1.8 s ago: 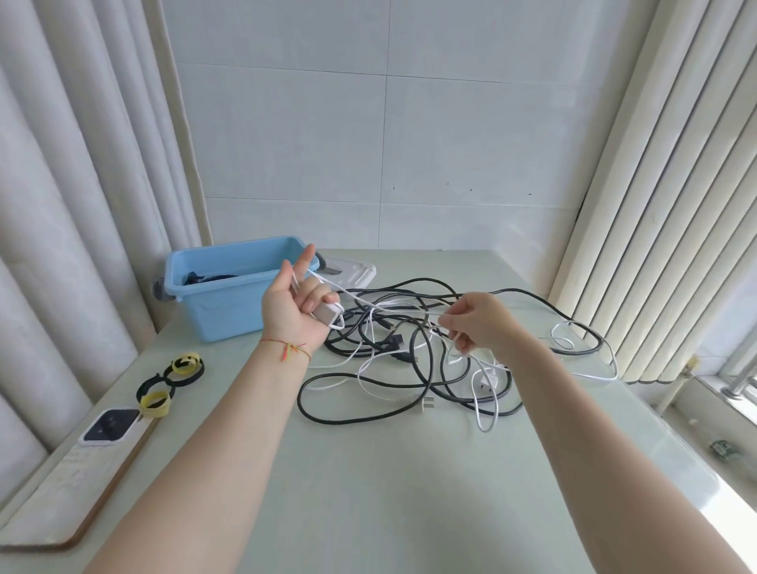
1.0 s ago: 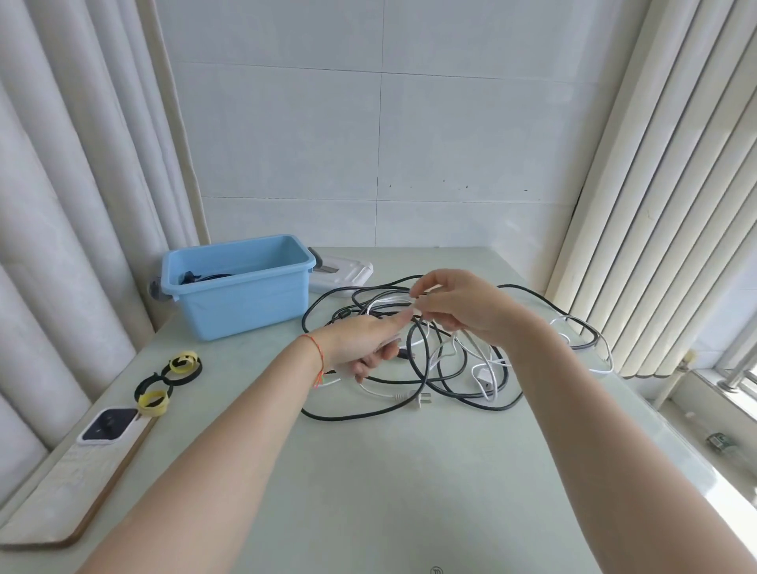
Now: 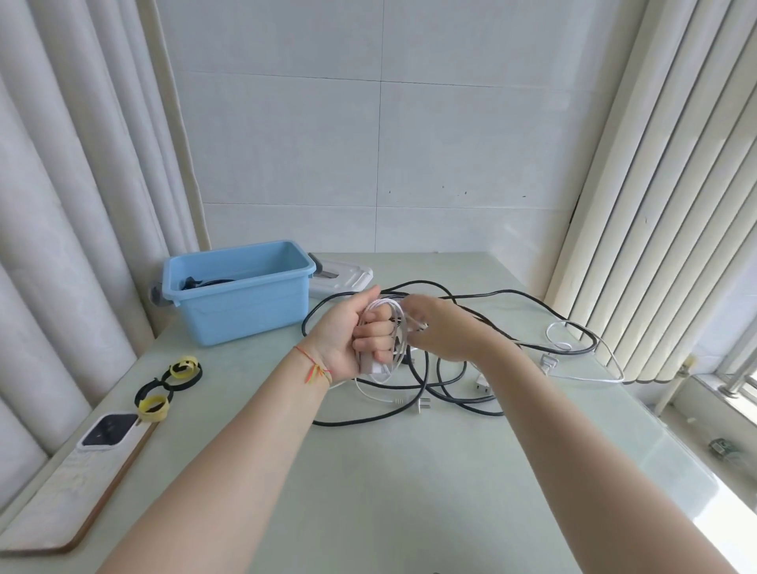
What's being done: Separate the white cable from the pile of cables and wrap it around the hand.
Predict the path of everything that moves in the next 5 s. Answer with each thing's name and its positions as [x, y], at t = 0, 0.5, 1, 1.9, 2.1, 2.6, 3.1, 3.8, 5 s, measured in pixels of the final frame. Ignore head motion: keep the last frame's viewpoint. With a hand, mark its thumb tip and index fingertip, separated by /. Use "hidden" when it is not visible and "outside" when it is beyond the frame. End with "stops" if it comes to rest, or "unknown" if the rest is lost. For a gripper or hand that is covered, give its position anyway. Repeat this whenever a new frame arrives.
white power cable: [388, 336] [350, 347] [373, 311] [386, 342] [381, 335] [380, 312] [346, 315] [364, 337] [330, 323]
left hand: [382, 290]/[367, 319] [344, 320]/[340, 326] [376, 280]/[380, 296] [406, 356]/[398, 357] [394, 341]/[390, 355] [387, 314]/[392, 327] [355, 320]/[350, 332] [369, 302]/[368, 314] [305, 304]/[307, 308]
right hand: [406, 335]/[396, 322] [469, 328]/[463, 332] [389, 363]/[384, 367] [425, 357]/[425, 341] [431, 335]/[437, 335] [421, 323]/[416, 333] [476, 271]/[472, 273] [411, 311]/[413, 325] [452, 342]/[457, 339]

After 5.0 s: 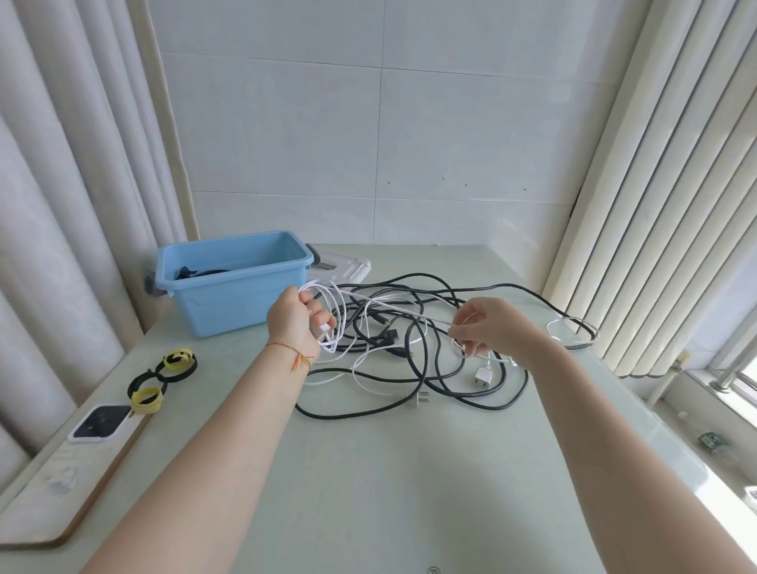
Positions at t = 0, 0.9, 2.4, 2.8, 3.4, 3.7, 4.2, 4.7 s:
white power cable: [329, 315] [380, 298] [414, 344] [322, 295] [364, 305] [375, 338] [391, 333] [331, 294]
left hand: [303, 295]/[305, 299] [396, 303]/[391, 321] [401, 297]/[398, 328] [288, 265]/[298, 269] [386, 278]/[390, 308] [400, 302]/[399, 326] [381, 283]/[365, 312] [304, 255]/[319, 263]
right hand: [451, 336]/[457, 332] [425, 353]/[424, 354] [418, 266]/[445, 313] [447, 330]/[452, 326] [400, 331]/[406, 350] [394, 332]/[398, 326] [417, 303]/[421, 305] [434, 316]/[433, 315]

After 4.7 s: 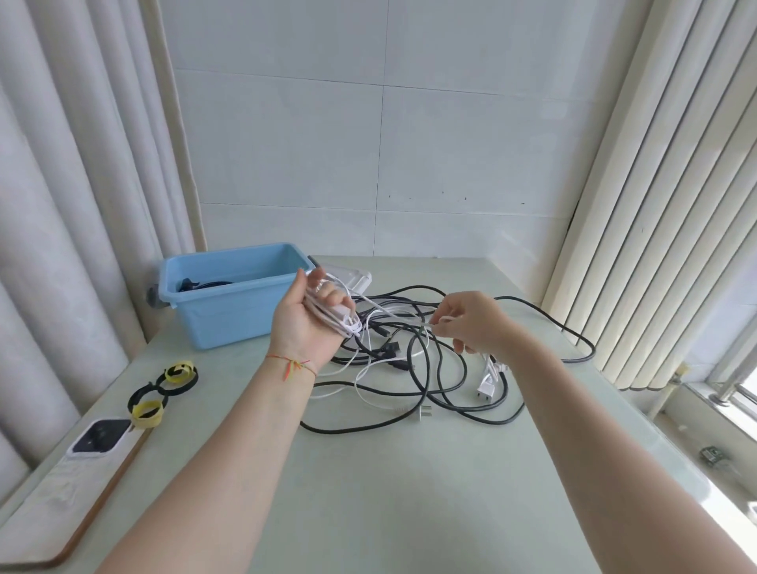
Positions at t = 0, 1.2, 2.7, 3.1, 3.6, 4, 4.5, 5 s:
white power cable: [335, 308] [382, 326] [385, 353] [363, 312] [355, 313] [382, 355] [398, 350] [370, 329]
left hand: [308, 268]/[323, 276] [396, 312]/[389, 345] [380, 299]/[367, 340] [333, 277]/[327, 306] [337, 259]/[344, 288] [404, 298]/[407, 327] [396, 301]/[378, 327] [379, 289]/[376, 290]
right hand: [436, 329]/[436, 329] [432, 284]/[441, 300] [437, 339]/[436, 356] [431, 331]/[451, 341] [427, 344]/[433, 350] [395, 331]/[400, 332] [436, 319]/[441, 320] [418, 360]/[424, 366]

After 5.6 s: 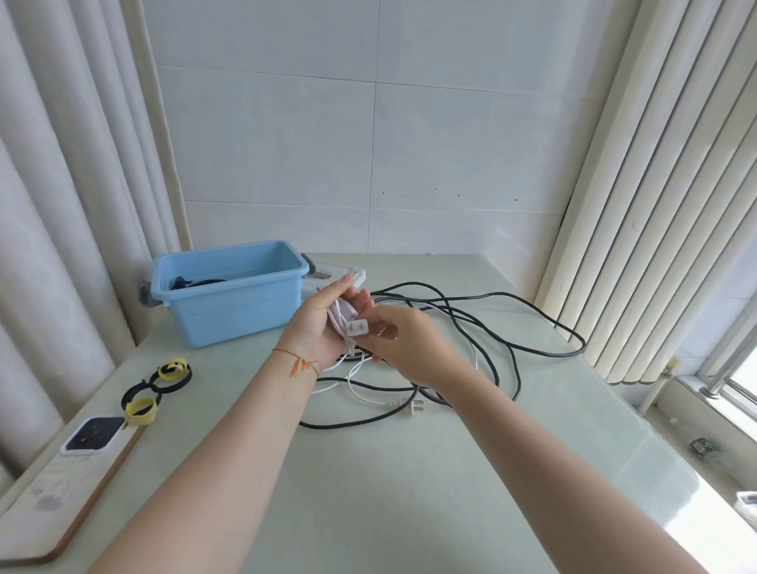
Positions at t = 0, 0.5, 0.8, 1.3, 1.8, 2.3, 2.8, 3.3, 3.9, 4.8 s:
white power cable: [345, 320] [353, 322] [356, 315] [375, 333] [363, 332] [361, 341] [358, 334] [347, 323] [356, 330] [372, 341]
left hand: [353, 277]/[352, 289] [361, 272]/[360, 288] [357, 257]/[367, 278] [382, 313]/[391, 308] [365, 322]/[363, 325] [368, 295]/[363, 327] [360, 299]/[363, 314] [335, 279]/[321, 308] [363, 319]/[361, 310] [385, 292]/[384, 319]
right hand: [355, 335]/[355, 330] [360, 323]/[359, 330] [363, 303]/[367, 326] [384, 276]/[371, 311] [385, 292]/[389, 311] [349, 323]/[369, 345] [382, 327]/[378, 328] [393, 344]/[393, 356] [473, 298]/[468, 293] [364, 317]/[380, 304]

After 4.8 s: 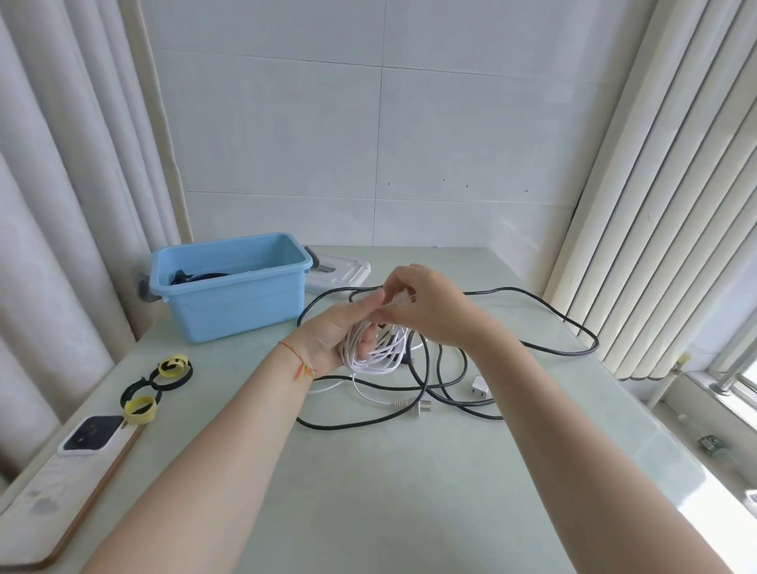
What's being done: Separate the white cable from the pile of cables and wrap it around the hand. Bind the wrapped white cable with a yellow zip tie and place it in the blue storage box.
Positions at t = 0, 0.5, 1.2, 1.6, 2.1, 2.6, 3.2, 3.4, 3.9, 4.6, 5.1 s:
white power cable: [378, 341] [385, 350] [326, 362] [152, 286] [120, 307] [193, 322] [176, 325] [180, 316] [272, 293] [331, 285] [340, 284]
yellow strap tie: [140, 409] [140, 409] [140, 409] [145, 410] [151, 410] [203, 377] [258, 342] [257, 338] [314, 318] [358, 298] [359, 298]
black strap tie: [138, 393] [138, 393] [138, 393] [182, 383] [228, 373] [268, 364] [245, 356] stops
left hand: [392, 290]/[391, 318] [392, 342]/[404, 333] [338, 329]/[342, 349] [203, 278]/[215, 301] [180, 306]/[148, 341] [240, 325]/[217, 353] [215, 314]/[220, 343] [227, 304]/[228, 334] [302, 307]/[294, 317] [355, 291]/[348, 309] [361, 293]/[342, 303]
right hand: [370, 315]/[387, 302] [381, 321]/[375, 329] [320, 324]/[313, 321] [241, 355]/[244, 344] [155, 389]/[159, 388] [267, 349]/[266, 354] [274, 343]/[268, 335] [271, 333]/[268, 329] [311, 309]/[318, 318] [364, 288]/[362, 315] [365, 299]/[366, 307]

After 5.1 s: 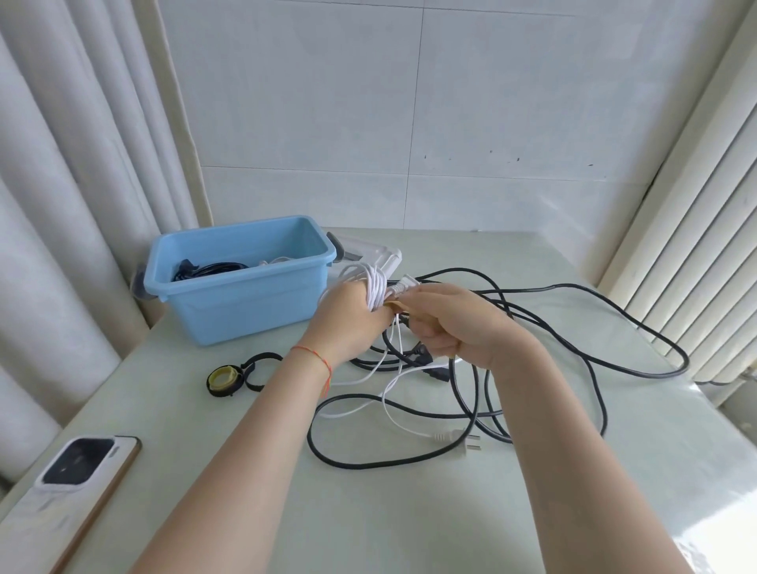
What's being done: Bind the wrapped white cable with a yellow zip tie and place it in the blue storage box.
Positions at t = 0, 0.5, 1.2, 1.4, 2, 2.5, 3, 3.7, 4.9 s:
white power cable: [369, 285] [371, 328] [373, 310] [372, 291] [383, 304] [387, 329] [402, 328] [383, 344] [376, 335]
yellow strap tie: [394, 307] [372, 296] [377, 279] [383, 272] [392, 280] [378, 302] [402, 293] [390, 306] [375, 300]
left hand: [396, 296]/[371, 308] [386, 286]/[403, 309] [377, 273]/[400, 287] [374, 262]/[391, 277] [387, 276]/[410, 287] [373, 291]/[390, 306] [395, 284]/[408, 308] [388, 290]/[378, 313] [377, 290]/[385, 308]
right hand: [401, 306]/[402, 316] [383, 294]/[377, 303] [391, 282]/[399, 304] [401, 291]/[394, 298] [388, 295]/[410, 308] [389, 324]/[390, 318] [410, 299]/[405, 296] [409, 287]/[384, 293] [377, 317]/[373, 291]

